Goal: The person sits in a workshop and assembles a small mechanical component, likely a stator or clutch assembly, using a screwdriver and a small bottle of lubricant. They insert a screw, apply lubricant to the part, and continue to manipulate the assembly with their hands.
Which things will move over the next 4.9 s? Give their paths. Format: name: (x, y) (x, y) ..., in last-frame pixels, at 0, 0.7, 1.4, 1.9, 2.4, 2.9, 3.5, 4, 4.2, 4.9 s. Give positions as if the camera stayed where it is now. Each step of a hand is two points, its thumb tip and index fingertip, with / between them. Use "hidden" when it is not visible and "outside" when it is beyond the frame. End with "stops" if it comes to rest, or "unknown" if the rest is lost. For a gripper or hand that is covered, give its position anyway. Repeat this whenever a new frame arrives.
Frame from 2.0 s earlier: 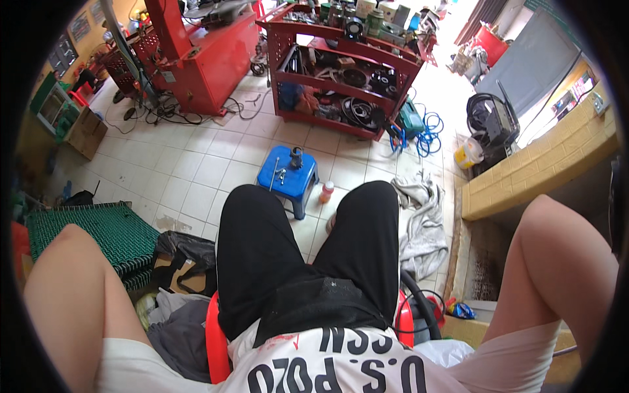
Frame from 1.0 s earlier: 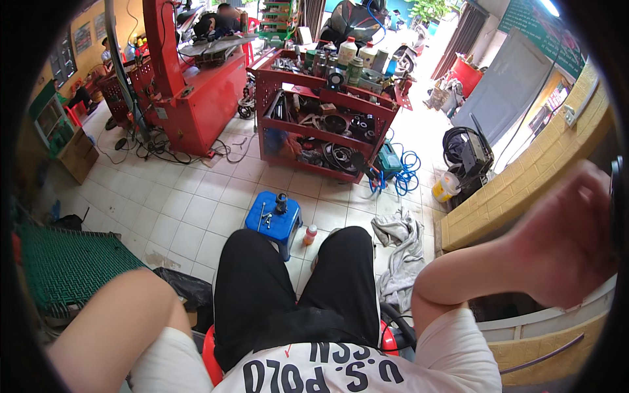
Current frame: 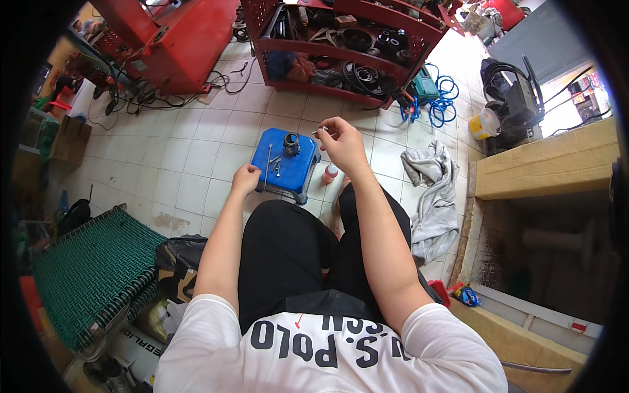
dark metal cylindrical housing: (292, 144) (292, 142) (303, 135) (317, 124) (320, 125) stops
small silver bolt: (317, 132) (333, 128) (355, 113) (335, 119) (330, 123) (329, 129) (329, 129) (329, 132) (327, 125) (323, 130)
left hand: (259, 170)/(256, 168) (296, 151)/(286, 136) (288, 117)/(301, 120) (324, 123)/(310, 116) (330, 126)/(311, 117) (329, 130)/(313, 115) (326, 130)/(311, 112) (325, 132)/(311, 113) (325, 129)/(311, 110) (328, 130)/(320, 112)
right hand: (320, 133)/(320, 131) (335, 128)/(335, 126) (363, 110)/(360, 110) (339, 121)/(342, 119) (333, 126)/(336, 124) (330, 131)/(335, 130) (331, 131)/(335, 128) (328, 132)/(329, 127) (335, 123)/(325, 124) (330, 130)/(327, 129)

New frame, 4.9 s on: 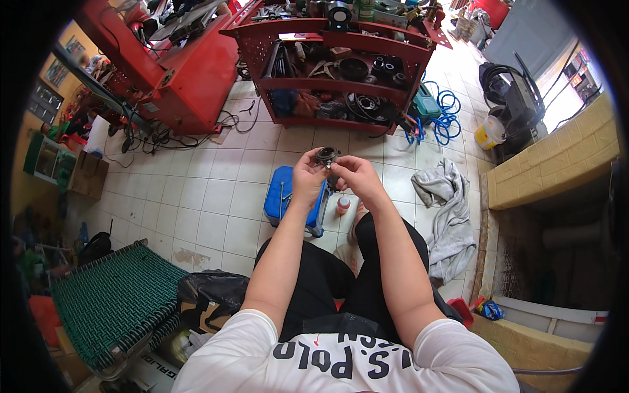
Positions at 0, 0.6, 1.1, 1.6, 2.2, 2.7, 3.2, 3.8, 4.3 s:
dark metal cylindrical housing: (326, 159) (326, 158) (336, 159) (344, 152) (340, 154) (342, 152) (332, 156) (324, 152) (323, 155)
small silver bolt: (328, 166) (327, 163) (342, 148) (349, 142) (343, 145) (344, 144) (331, 153) (327, 160) (321, 166)
small metal nut: hidden hidden hidden hidden hidden hidden (290, 142) (310, 147) (317, 155)
left hand: (333, 166)/(324, 149) (332, 163)/(322, 148) (281, 145)/(297, 140) (289, 196)/(283, 192) (287, 201)/(286, 199) (296, 201)/(293, 198) (293, 144)/(293, 145) (311, 149)/(309, 146) (312, 157)/(314, 151)
right hand: (334, 165)/(332, 164) (330, 165)/(329, 165) (343, 152)/(339, 153) (349, 146)/(345, 145) (344, 148)/(342, 147) (345, 148)/(343, 147) (334, 159)/(334, 154) (327, 168)/(330, 157) (322, 176)/(326, 161)

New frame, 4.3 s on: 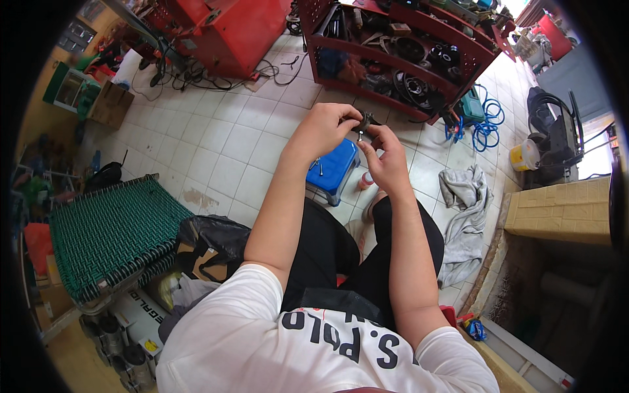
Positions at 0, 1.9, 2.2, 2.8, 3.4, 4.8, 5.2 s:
left hand: (355, 123)/(357, 117) (373, 125)/(367, 116) (372, 125)/(365, 113) (374, 127)/(365, 118) (380, 128)/(364, 123) (365, 115)/(362, 117) (361, 116)/(360, 117)

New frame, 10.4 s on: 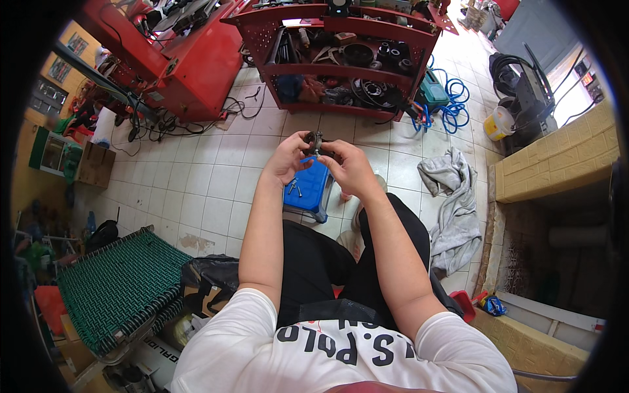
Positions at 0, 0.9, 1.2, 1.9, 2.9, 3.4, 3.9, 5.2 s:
dark metal cylindrical housing: (314, 143) (318, 139) (327, 134) (328, 136) (325, 138) (322, 151) stops
small silver bolt: (318, 152) (328, 142) (343, 137) (346, 137) (344, 137) (334, 147) (327, 153) (324, 151)
left hand: (308, 141)/(311, 134) (295, 128)/(309, 123) (328, 142)/(330, 126) (331, 137)/(332, 129) (323, 139)/(328, 130) (306, 136)/(320, 130) (312, 146)/(324, 135) (306, 139)/(319, 130)
right hand: (322, 159)/(322, 147) (330, 144)/(325, 138) (349, 138)/(337, 129) (352, 140)/(337, 132) (348, 139)/(335, 131) (338, 149)/(327, 144) (330, 156)/(321, 149) (326, 153)/(329, 149)

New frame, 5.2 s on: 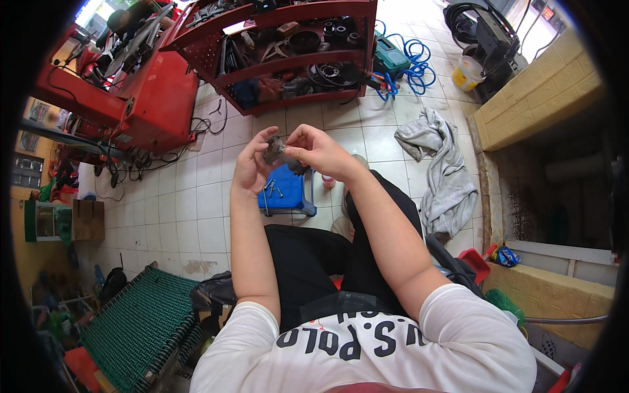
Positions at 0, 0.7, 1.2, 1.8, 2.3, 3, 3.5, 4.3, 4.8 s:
small silver bolt: (283, 148) (283, 152) (282, 154) (282, 154) (286, 150) (289, 145) (289, 139) (293, 141) hidden
left hand: (264, 142)/(275, 129) (271, 144)/(279, 130) (269, 144)/(279, 132) (269, 145)/(281, 134) (271, 147)/(281, 133) (276, 143)/(281, 132) (279, 143)/(283, 132) (281, 141)/(282, 130) (285, 141)/(284, 131)
right hand: (285, 150)/(288, 145) (286, 154)/(288, 146) (285, 156)/(288, 148) (285, 156)/(287, 148) (286, 150)/(290, 149) (290, 146)/(295, 147) (292, 144)/(299, 144) (295, 145)/(297, 136) (297, 138)/(304, 141)

